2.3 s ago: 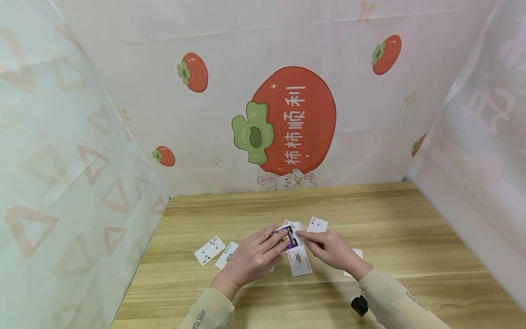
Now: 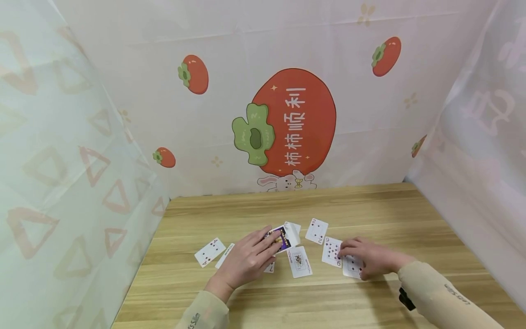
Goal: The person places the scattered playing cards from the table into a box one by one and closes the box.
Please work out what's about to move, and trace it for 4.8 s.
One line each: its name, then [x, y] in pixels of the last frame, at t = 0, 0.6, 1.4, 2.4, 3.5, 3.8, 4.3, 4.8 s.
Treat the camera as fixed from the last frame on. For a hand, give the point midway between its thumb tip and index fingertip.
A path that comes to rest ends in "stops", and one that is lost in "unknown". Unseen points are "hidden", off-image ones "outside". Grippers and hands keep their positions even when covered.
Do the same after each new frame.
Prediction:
three of diamonds card: [354, 264] [354, 263] [356, 260] [357, 258] [339, 241] [335, 239] [325, 237] [319, 235]
right hand: [348, 269] [352, 269] [349, 263] [350, 255] [333, 235] [330, 234] [322, 231] [317, 232]

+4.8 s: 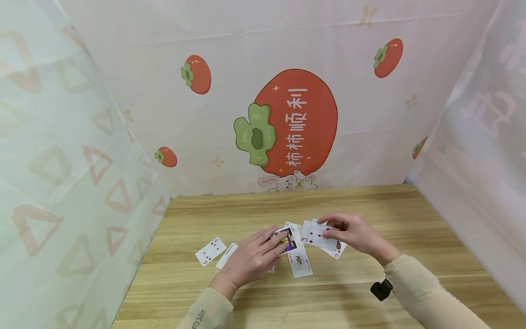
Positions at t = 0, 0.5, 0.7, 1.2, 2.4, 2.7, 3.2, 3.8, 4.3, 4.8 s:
three of diamonds card: [321, 235] [317, 237] [315, 238] [314, 241] [315, 240] [313, 240] [313, 240] [308, 242] [305, 243] [302, 241]
right hand: [318, 232] [314, 233] [312, 234] [310, 237] [311, 236] [308, 237] [307, 234] [302, 235] stops

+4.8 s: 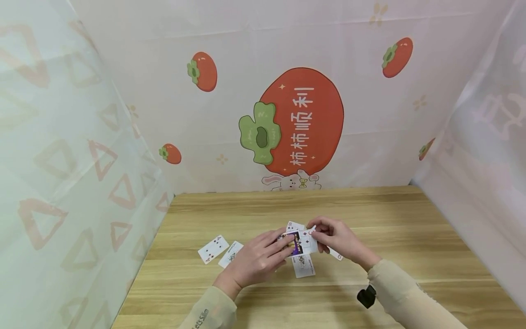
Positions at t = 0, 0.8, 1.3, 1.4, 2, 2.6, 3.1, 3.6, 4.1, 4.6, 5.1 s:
purple and white card box: [289, 244] [292, 241] [291, 239] [290, 238] [293, 240] [285, 236] [280, 232] stops
ten of diamonds card: [337, 252] [337, 252] [337, 252] [337, 252] [337, 252] [337, 252] [339, 246] [339, 246] [340, 248] [343, 249] [348, 252]
left hand: [288, 255] [291, 252] [290, 250] [289, 249] [290, 249] [282, 246] [277, 244] stops
right hand: [305, 234] [304, 232] [303, 231] [304, 232] [302, 239] [316, 234] [334, 238] [336, 244] [335, 247] [337, 250] [341, 253]

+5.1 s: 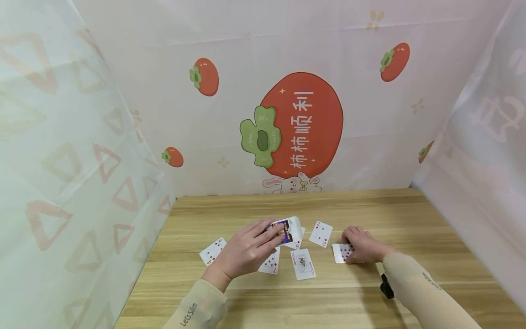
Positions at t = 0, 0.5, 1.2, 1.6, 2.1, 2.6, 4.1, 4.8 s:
purple and white card box: [279, 232] [278, 232] [279, 231] [280, 230] [282, 231] [283, 232] [288, 237] [289, 237]
ten of diamonds card: [348, 253] [349, 250] [336, 228] [324, 225] [314, 228] [312, 231] [303, 234] [302, 236]
left hand: [277, 243] [276, 243] [276, 240] [278, 240] [279, 241] [280, 241] [286, 247] [287, 248]
right hand: [342, 255] [344, 249] [334, 232] [321, 230] [311, 231] [308, 230] [303, 231] [300, 232]

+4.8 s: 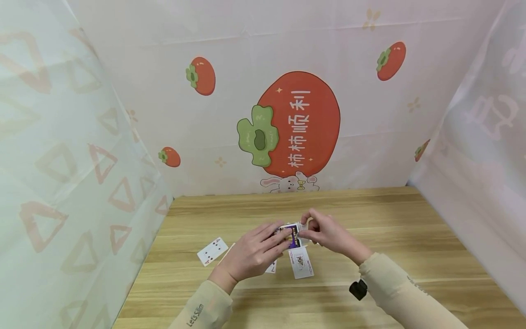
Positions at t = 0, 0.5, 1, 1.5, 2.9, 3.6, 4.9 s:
two of diamonds card: [318, 237] [318, 237] [318, 237] [319, 234] [326, 240] [334, 247] [327, 229]
right hand: [298, 232] [303, 226] [309, 231] [315, 232] [320, 241] [327, 249] [326, 231]

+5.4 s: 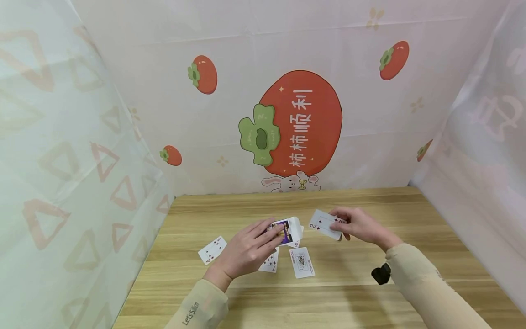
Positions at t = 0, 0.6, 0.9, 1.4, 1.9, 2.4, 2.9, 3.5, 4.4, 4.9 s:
two of diamonds card: [326, 225] [317, 228] [314, 230] [311, 233] [309, 233] [305, 233] [301, 233] [300, 234] hidden hidden
right hand: [325, 226] [317, 231] [313, 232] [309, 233] [305, 232] [303, 232] [303, 233] [300, 236] [304, 236] [302, 254]

